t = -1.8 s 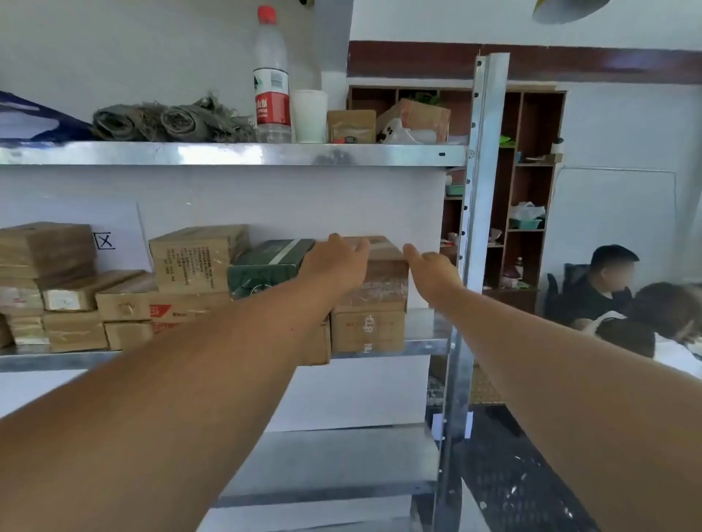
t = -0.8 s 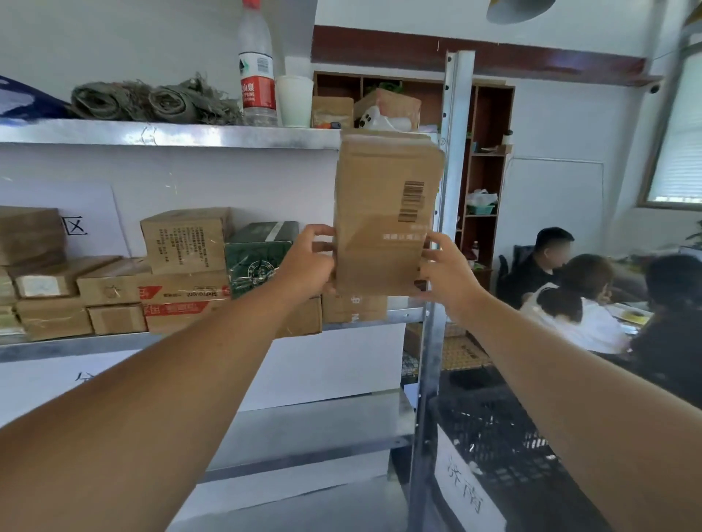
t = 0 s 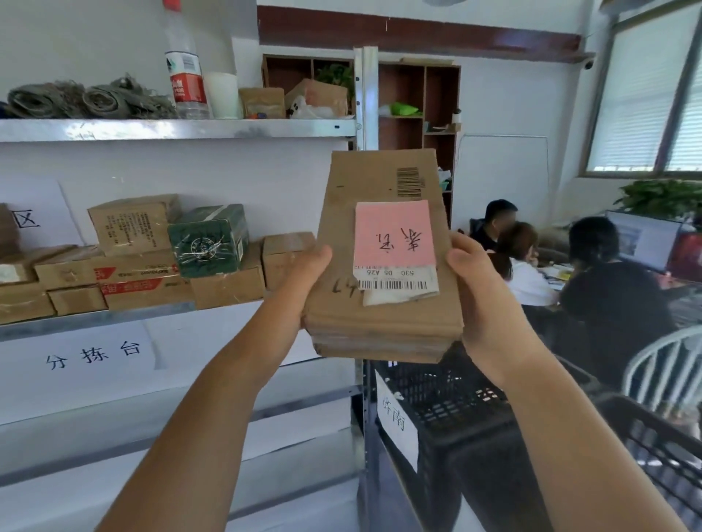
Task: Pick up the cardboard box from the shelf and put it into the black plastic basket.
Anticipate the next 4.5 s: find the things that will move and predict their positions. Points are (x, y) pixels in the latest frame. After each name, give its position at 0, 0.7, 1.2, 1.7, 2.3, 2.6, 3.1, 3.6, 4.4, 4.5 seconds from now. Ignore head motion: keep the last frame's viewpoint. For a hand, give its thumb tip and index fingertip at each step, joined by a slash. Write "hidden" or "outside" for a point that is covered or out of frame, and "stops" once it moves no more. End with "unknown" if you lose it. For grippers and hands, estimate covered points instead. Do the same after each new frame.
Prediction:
long brown box with barcode and pink note: (384, 255) (384, 279) (632, 407) (616, 492) (590, 493) (579, 516) stops
left hand: (337, 246)/(353, 247) (360, 306)/(358, 249) (575, 433)/(589, 382) (522, 434)/(515, 398) (521, 430)/(518, 403) (522, 430)/(517, 404) (483, 354)/(475, 331) (238, 302)/(222, 275) (285, 235)/(283, 232) (291, 228)/(284, 231)
right hand: (449, 251)/(429, 230) (466, 334)/(453, 283) (583, 389)/outside (583, 453)/(666, 490) (576, 462)/(631, 487) (579, 408)/(631, 414) (521, 347)/(564, 329) (315, 315)/(347, 278) (304, 255)/(323, 238) (310, 243)/(324, 233)

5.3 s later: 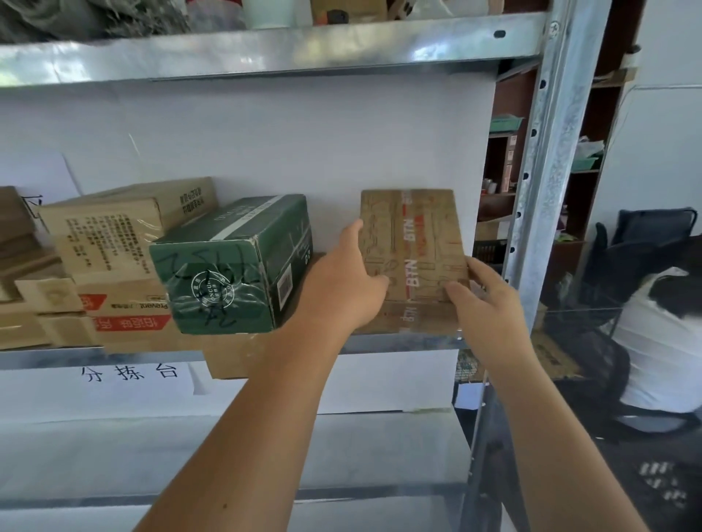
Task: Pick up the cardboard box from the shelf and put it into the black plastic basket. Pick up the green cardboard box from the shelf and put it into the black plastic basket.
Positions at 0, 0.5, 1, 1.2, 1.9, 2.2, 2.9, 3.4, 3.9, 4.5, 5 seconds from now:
brown box with BTN tape and pink note: (411, 261) (444, 233) hidden hidden hidden hidden outside outside outside outside outside
left hand: (386, 273)/(363, 215) (285, 185)/(364, 200) outside unknown
right hand: (453, 279)/(449, 254) (579, 317)/(543, 237) unknown

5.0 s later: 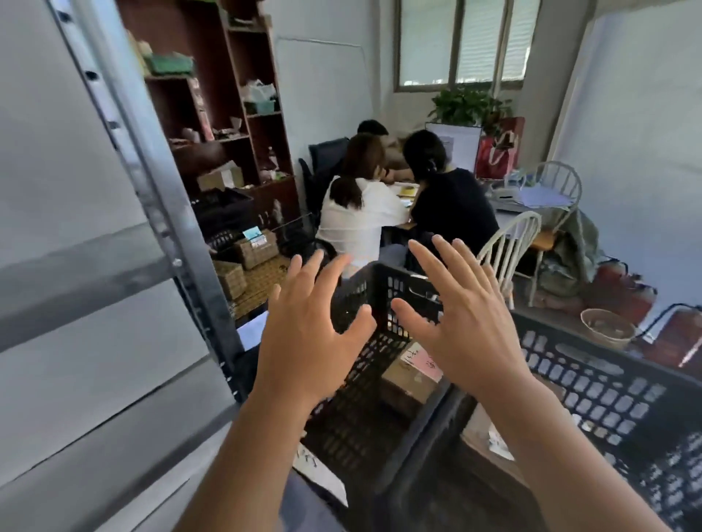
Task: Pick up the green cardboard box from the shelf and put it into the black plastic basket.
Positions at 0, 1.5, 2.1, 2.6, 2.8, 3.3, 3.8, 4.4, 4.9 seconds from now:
green cardboard box: hidden hidden hidden hidden hidden hidden (456, 350) (504, 281) (674, 329)

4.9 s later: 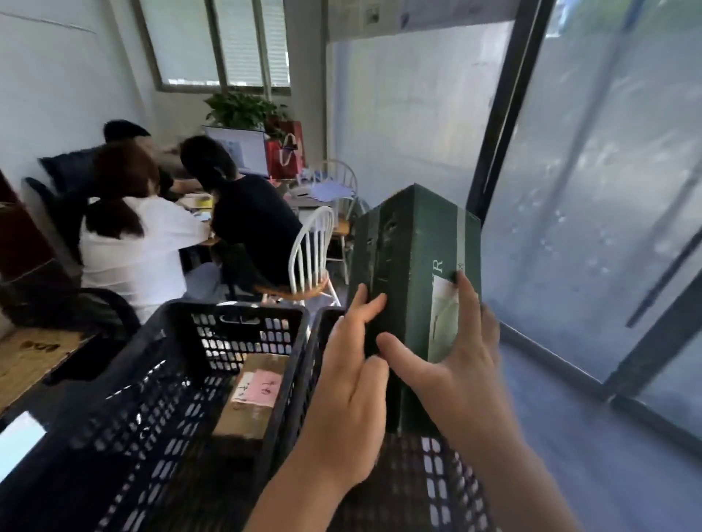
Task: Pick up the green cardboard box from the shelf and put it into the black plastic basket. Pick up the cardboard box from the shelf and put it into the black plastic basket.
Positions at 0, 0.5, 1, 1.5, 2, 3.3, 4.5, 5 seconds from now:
green cardboard box: (419, 305) (430, 384) (408, 398) (406, 411) stops
left hand: (372, 348)/(392, 294) (317, 387)/(316, 345) (307, 395)/(316, 361) (313, 390)/(314, 358) (311, 349)/(300, 306) unknown
right hand: (379, 347)/(455, 266) (390, 404)/(436, 358) (377, 407)/(411, 377) (371, 385)/(405, 355) (344, 356)/(380, 302) unknown

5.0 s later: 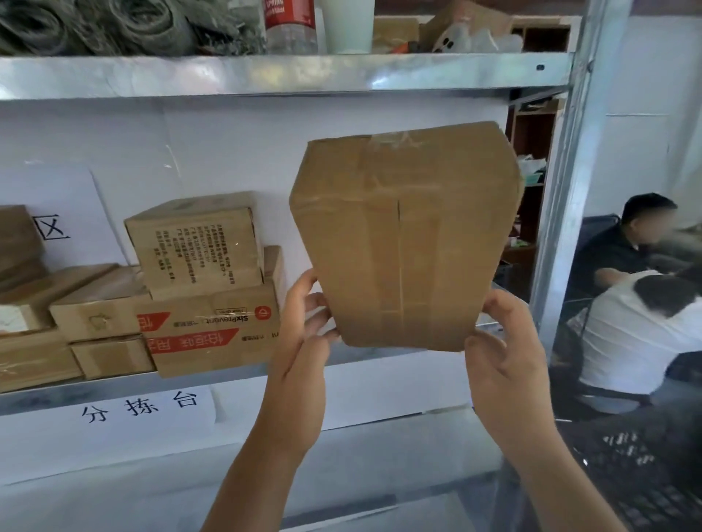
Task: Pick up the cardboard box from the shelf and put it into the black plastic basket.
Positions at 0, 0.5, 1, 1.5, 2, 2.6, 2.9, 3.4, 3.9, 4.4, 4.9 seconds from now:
wide plain brown box with pink note: (406, 236) (425, 316) (458, 321) outside outside outside outside outside outside stops
left hand: (327, 325)/(329, 264) (390, 335)/(376, 287) (418, 359)/(382, 276) outside outside outside outside outside outside outside (385, 348)/(361, 276)
right hand: (477, 342)/(467, 298) (479, 318)/(457, 306) (513, 350)/(563, 281) outside outside outside outside outside outside outside (488, 421)/(481, 286)

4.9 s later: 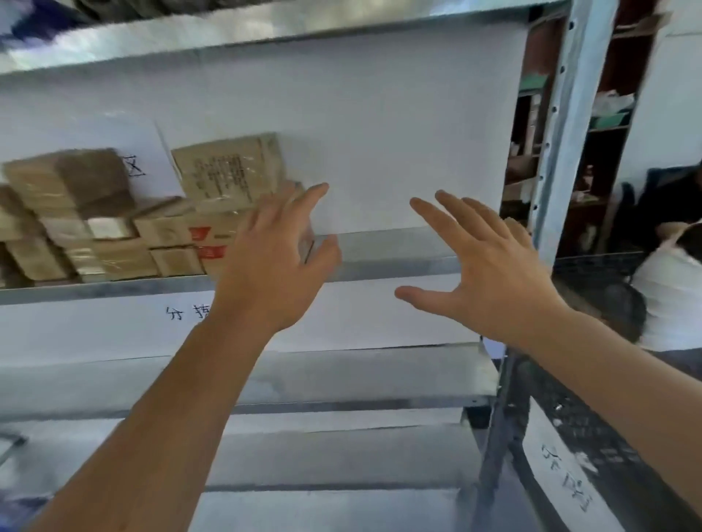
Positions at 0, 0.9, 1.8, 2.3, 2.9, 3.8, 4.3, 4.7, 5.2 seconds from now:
small brown box with printed text and blue note: (228, 171) (219, 165) (500, 217) outside outside outside outside outside outside
left hand: (330, 233)/(322, 184) (194, 140)/(202, 140) (444, 268)/(459, 196) outside (698, 326)/outside (631, 356)/(651, 339) (628, 359)/(647, 342) (649, 365)/(662, 341) outside
right hand: (398, 286)/(417, 194) (237, 137)/(251, 164) (520, 281)/(563, 206) outside outside (675, 390)/outside (672, 403)/outside (701, 392)/outside outside

